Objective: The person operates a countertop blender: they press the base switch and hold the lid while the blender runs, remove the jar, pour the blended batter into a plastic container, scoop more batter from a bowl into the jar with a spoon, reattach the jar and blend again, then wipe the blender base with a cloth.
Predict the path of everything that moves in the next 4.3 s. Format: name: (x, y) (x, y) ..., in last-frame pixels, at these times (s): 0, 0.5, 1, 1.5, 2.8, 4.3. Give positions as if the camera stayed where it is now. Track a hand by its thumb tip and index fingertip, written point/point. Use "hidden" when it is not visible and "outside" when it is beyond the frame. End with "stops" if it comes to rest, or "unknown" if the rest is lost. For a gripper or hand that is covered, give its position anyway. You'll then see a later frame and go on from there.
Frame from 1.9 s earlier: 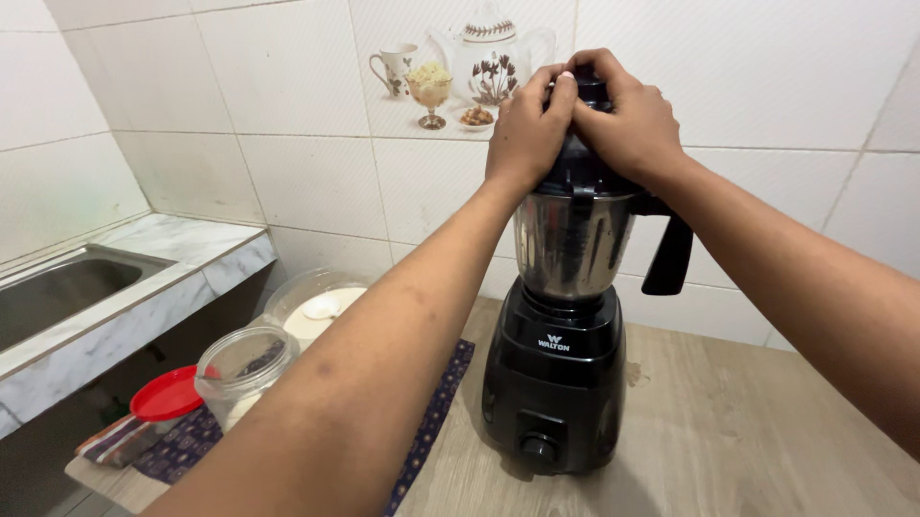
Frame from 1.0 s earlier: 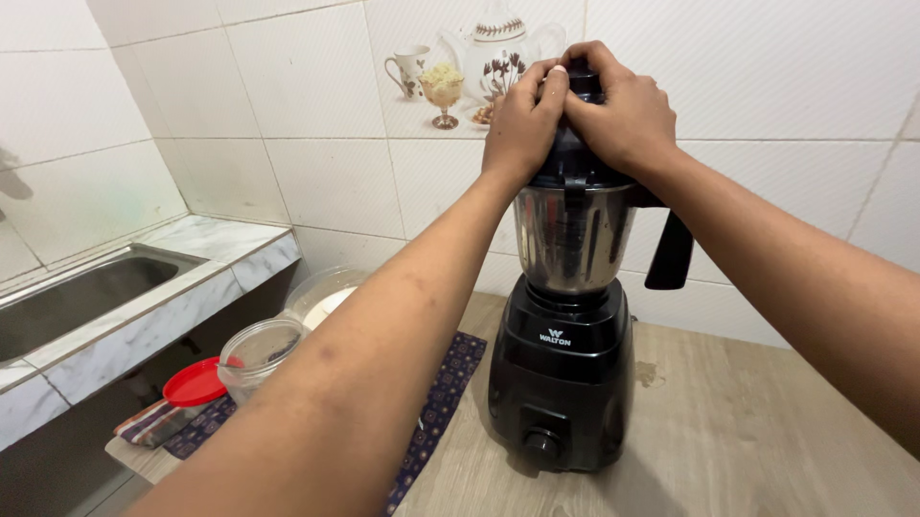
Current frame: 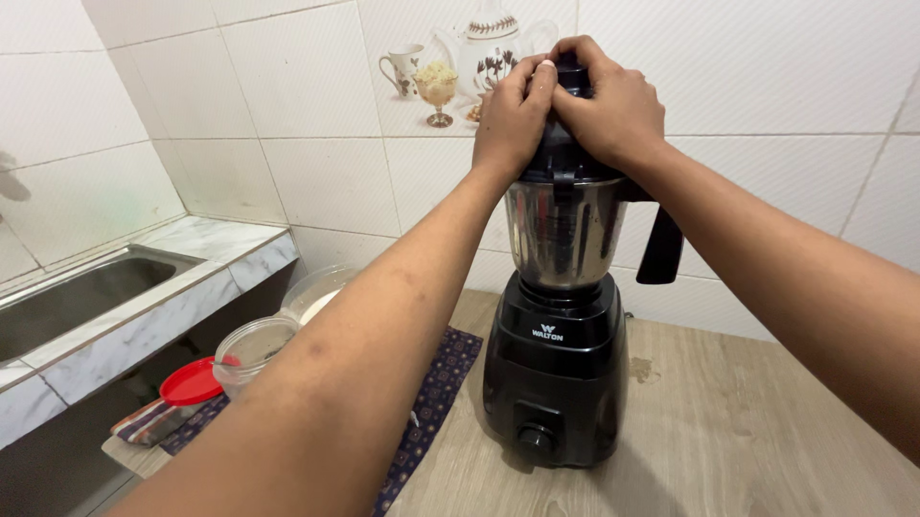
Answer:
left hand: (548, 63)/(550, 57) (547, 63)/(550, 57) (547, 65)/(549, 57) (549, 62)/(552, 55) (454, 313)/(460, 315) (426, 265)/(430, 308)
right hand: (545, 86)/(555, 60) (545, 85)/(557, 58) (544, 83)/(556, 57) (546, 83)/(558, 56) (638, 350)/(611, 322) (530, 293)/(528, 349)

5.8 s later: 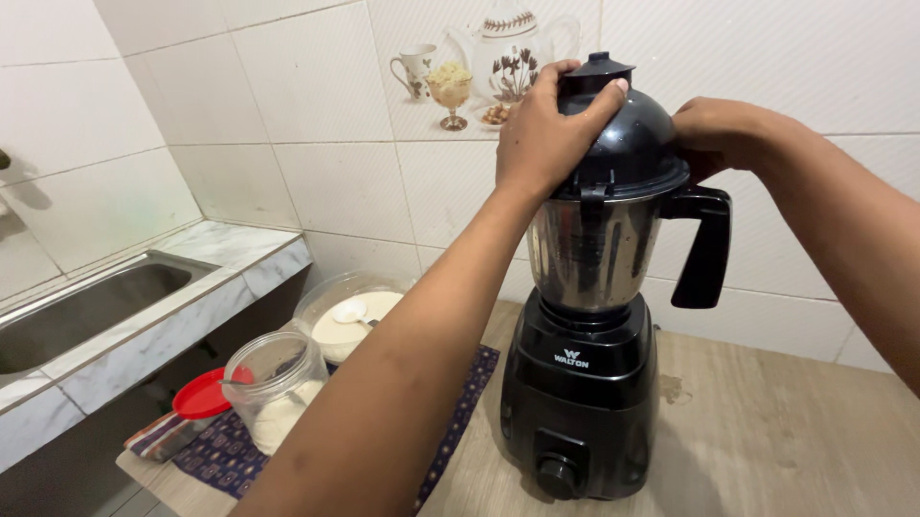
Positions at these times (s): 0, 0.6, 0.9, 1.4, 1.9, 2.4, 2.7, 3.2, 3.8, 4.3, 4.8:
black domed blender lid: (611, 138) (614, 137) (615, 137) (611, 139) (597, 137) (591, 134) (597, 145) (588, 141) (603, 138) (605, 138) (599, 134)
left hand: (621, 92)/(573, 68) (626, 92)/(578, 68) (627, 91)/(580, 68) (582, 81)/(564, 72) (539, 186)/(524, 136) (602, 217)/(610, 169) (597, 134)/(576, 138) (528, 135)/(553, 180) (546, 142)/(582, 178) (539, 123)/(555, 148) (562, 139)/(527, 133)
right hand: (649, 141)/(662, 159) (656, 144)/(669, 163) (671, 131)/(687, 140) (669, 10)/(643, 59) (568, 89)/(596, 64) (575, 83)/(587, 78) (577, 85)/(586, 87) (577, 86)/(586, 75) (575, 86)/(590, 66) (581, 88)/(618, 55) (620, 167)/(709, 110)

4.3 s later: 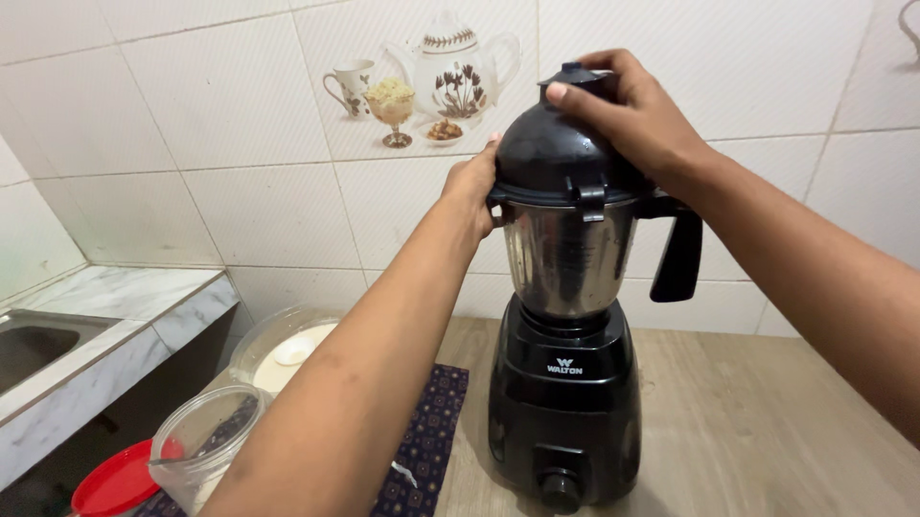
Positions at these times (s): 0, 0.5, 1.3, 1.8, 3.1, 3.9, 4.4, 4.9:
black domed blender lid: (569, 148) (566, 144) (570, 112) (459, 94) (445, 362) (431, 363) stops
left hand: (497, 136)/(514, 160) (540, 149)/(493, 146) (563, 137)/(532, 134) (389, 83)/(427, 102) (425, 387)/(435, 398) (405, 407)/(413, 407) (415, 314)/(427, 313) (498, 262)/(474, 251)
right hand: (558, 100)/(579, 69) (596, 174)/(656, 119) (609, 145)/(644, 84) (491, 70)/(506, 65) (455, 331)/(461, 319) (443, 352)/(450, 315) (407, 228)/(416, 231) (686, 106)/(683, 121)

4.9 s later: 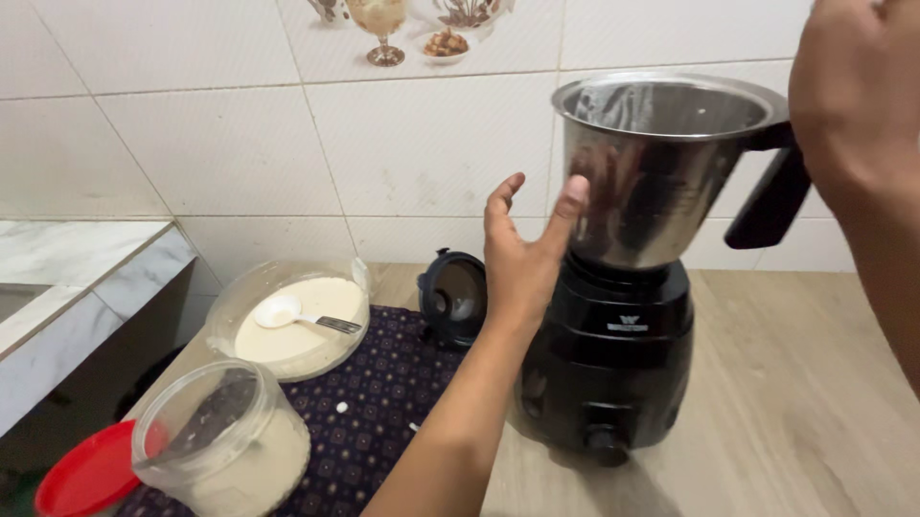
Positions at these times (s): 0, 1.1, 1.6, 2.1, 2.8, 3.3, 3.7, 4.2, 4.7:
steel blender jar with black handle: (651, 172) (639, 169) (637, 169) (624, 167) (657, 86) (529, 141) (390, 261) (330, 333) (302, 341)
left hand: (579, 193)/(520, 181) (677, 281)/(572, 216) (677, 285)/(568, 214) (676, 263)/(584, 217) (719, 197)/(588, 136) (563, 228)/(465, 175) (401, 353)/(374, 313) (337, 400)/(352, 384) (303, 407)/(337, 389)
right hand: outside (823, 88)/(798, 137) (786, 82)/(784, 123) (749, 85)/(756, 119) outside/(802, 18) (684, 3)/(677, 54) (448, 119)/(447, 183) (290, 202)/(331, 254) (233, 214)/(288, 272)

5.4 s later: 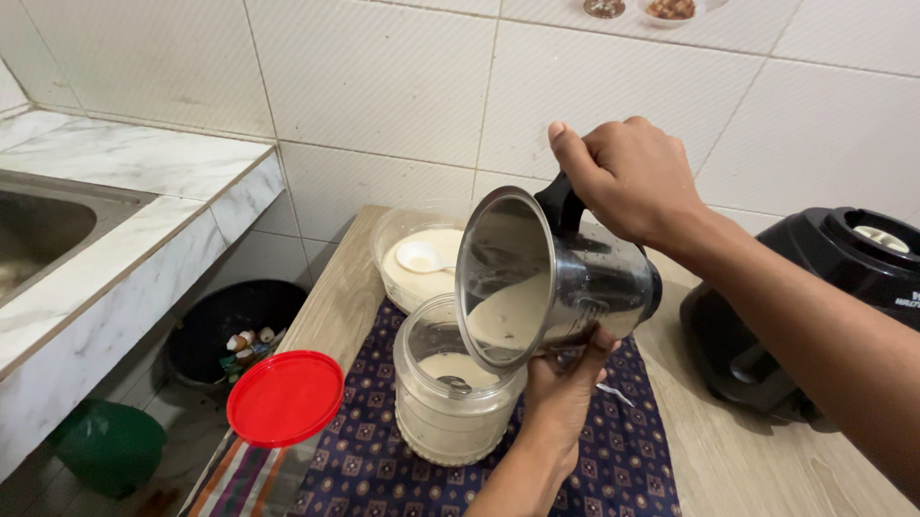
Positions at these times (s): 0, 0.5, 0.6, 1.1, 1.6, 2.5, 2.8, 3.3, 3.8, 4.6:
steel blender jar with black handle: (553, 280) (554, 285) (556, 284) (562, 286) (564, 286) (565, 286) (563, 285) (560, 281) (570, 284) (603, 226)
left hand: (611, 334)/(604, 336) (613, 327)/(610, 328) (615, 327)/(610, 328) (616, 324)/(611, 327) (614, 325)/(611, 324) (613, 319)/(612, 319) (609, 320)/(611, 317) (610, 325)/(591, 322) (639, 375)/(575, 365) (792, 231)/(711, 261)
right hand: (558, 130)/(606, 201) (543, 135)/(601, 201) (543, 134)/(602, 199) (558, 151)/(599, 199) (545, 153)/(593, 198) (528, 151)/(577, 198) (524, 152)/(573, 196) (588, 150)/(612, 204) (660, 185)/(650, 227) (734, 205)/(698, 236)

